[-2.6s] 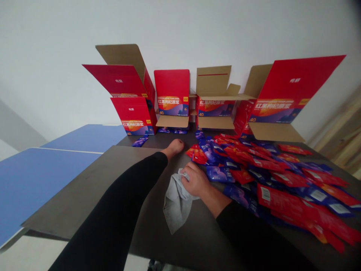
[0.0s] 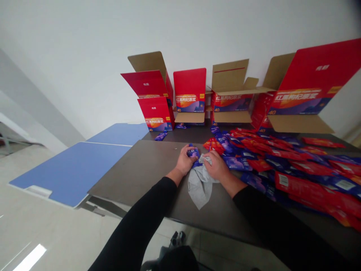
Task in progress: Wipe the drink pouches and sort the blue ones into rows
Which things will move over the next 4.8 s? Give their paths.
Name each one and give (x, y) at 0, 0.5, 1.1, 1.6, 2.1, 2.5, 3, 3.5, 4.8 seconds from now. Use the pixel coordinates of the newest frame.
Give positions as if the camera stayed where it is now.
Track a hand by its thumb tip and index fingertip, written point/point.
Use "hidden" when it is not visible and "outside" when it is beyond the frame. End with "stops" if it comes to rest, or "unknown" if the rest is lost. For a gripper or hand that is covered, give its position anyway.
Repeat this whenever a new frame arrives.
grey cloth: (200, 183) (200, 184) (200, 187) (207, 182) (199, 182) (201, 183) (205, 174) (201, 177) (195, 183)
blue drink pouch: (193, 153) (196, 151) (198, 151) (203, 158) (199, 151) (198, 163) (194, 152) (192, 150) (197, 153)
left hand: (197, 158)/(194, 149) (201, 156)/(198, 152) (199, 150)/(200, 148) (202, 153)/(207, 151) (195, 147)/(205, 155) (199, 149)/(205, 159) (194, 149)/(203, 151) (194, 150)/(196, 146) (198, 149)/(203, 158)
right hand: (205, 160)/(203, 158) (203, 163)/(201, 156) (203, 169)/(195, 169) (216, 156)/(207, 150) (198, 169)/(191, 165) (205, 159)/(197, 154) (219, 151)/(215, 142) (209, 159)/(201, 154) (194, 169)/(187, 168)

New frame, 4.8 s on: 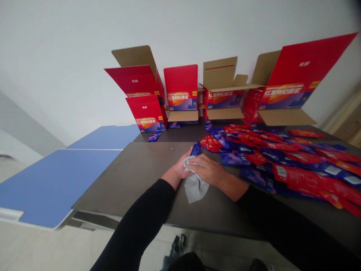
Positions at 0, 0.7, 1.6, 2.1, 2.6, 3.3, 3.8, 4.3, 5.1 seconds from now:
blue drink pouch: (195, 152) (197, 163) (195, 140) hidden hidden hidden hidden hidden hidden
blue drink pouch: (154, 137) (154, 137) (154, 137) (154, 137) (154, 137) (154, 137) (157, 134) (167, 139) (195, 152)
left hand: (195, 148)/(201, 157) (201, 158)/(202, 160) (197, 136)/(199, 135) unknown
right hand: (193, 168)/(185, 168) (209, 153)/(205, 147) (200, 164)/(200, 164) (200, 164)/(197, 162) (202, 164)/(201, 164) (203, 164)/(200, 164) (203, 164)/(201, 163) (202, 161)/(200, 159) (196, 172)/(188, 169)

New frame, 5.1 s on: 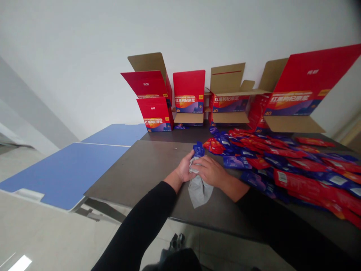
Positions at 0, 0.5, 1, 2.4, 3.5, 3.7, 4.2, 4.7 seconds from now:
grey cloth: (200, 187) (204, 185) (200, 187) (201, 185) (204, 180) (202, 188) stops
blue drink pouch: (198, 152) (200, 163) hidden (198, 154) (193, 155) (190, 152) (198, 151) (201, 152)
right hand: (198, 171)/(190, 168) (214, 153)/(209, 148) (199, 170)/(191, 170) (199, 169)/(192, 170) (213, 155)/(207, 151) (202, 170)/(196, 167) (201, 171)/(194, 169) (205, 169)/(198, 165)

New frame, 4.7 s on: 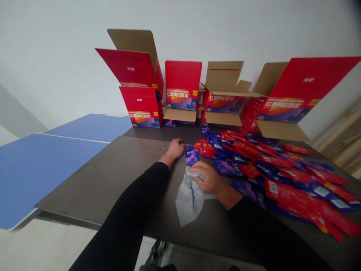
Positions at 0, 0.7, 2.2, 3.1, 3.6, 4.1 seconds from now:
grey cloth: (190, 198) (190, 193) (189, 193) (189, 190) (191, 188) (185, 197)
blue drink pouch: (170, 123) (171, 124) hidden (182, 154) (189, 157) (180, 153)
left hand: (182, 145)/(183, 142) (175, 133)/(171, 127) unknown
right hand: (194, 176)/(187, 172) (195, 175)/(188, 169) (193, 172)/(187, 168) (195, 166)/(193, 159) (197, 161)/(202, 146) (193, 161)/(194, 155)

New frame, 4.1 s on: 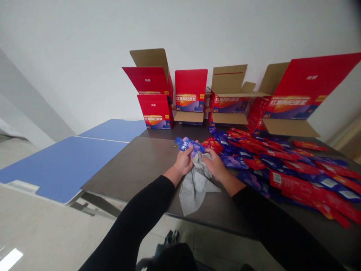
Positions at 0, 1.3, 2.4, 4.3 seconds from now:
grey cloth: (195, 186) (201, 186) (206, 179) (198, 185)
blue drink pouch: (190, 146) (197, 162) (197, 159) (204, 151)
left hand: (193, 146)/(192, 142) (200, 150)/(206, 155) (200, 153)/(203, 152) (207, 155)/(204, 149)
right hand: (201, 155)/(202, 150) (206, 157)/(196, 151) (214, 154)/(206, 147) (206, 151)/(204, 153)

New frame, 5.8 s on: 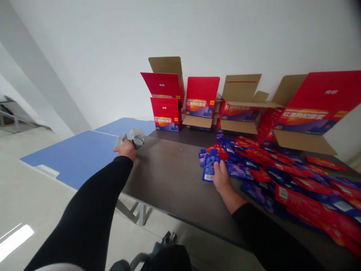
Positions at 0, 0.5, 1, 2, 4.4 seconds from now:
grey cloth: hidden (121, 147) (106, 153) (102, 156) (102, 156)
right hand: (216, 162)/(214, 159) (215, 161)/(213, 159) (216, 161)/(213, 161) (212, 160)/(211, 163) (208, 162)/(207, 167)

